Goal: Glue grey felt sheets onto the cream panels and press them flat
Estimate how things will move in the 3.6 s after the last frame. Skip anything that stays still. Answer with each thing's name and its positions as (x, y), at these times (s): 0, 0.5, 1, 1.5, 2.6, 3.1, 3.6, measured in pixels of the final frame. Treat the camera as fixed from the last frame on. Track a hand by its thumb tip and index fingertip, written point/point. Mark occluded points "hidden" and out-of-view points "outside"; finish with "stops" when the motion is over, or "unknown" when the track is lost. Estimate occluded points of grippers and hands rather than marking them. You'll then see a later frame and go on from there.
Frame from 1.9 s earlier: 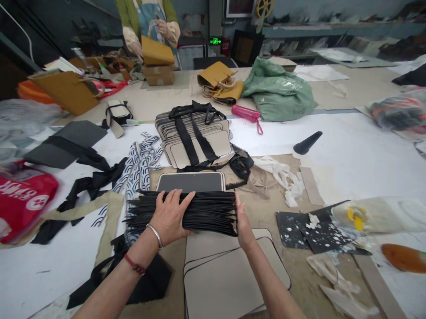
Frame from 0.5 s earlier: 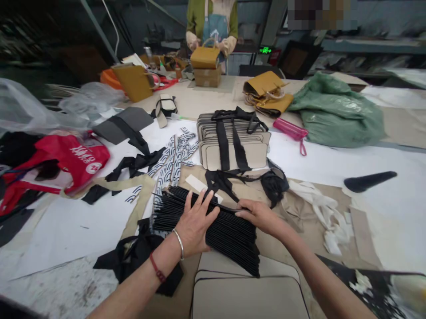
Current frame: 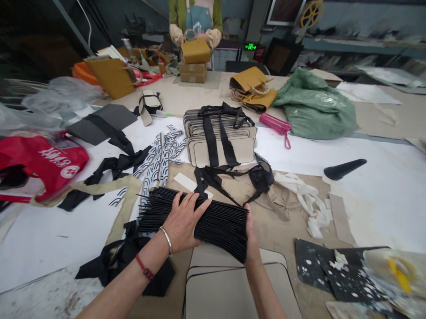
stack of dark felt-backed panels: (194, 222) (188, 219) (179, 213) (179, 216) (186, 215) (197, 215) (207, 215)
left hand: (202, 235)/(210, 199) (202, 235)/(206, 197) (166, 217)/(165, 187) unknown

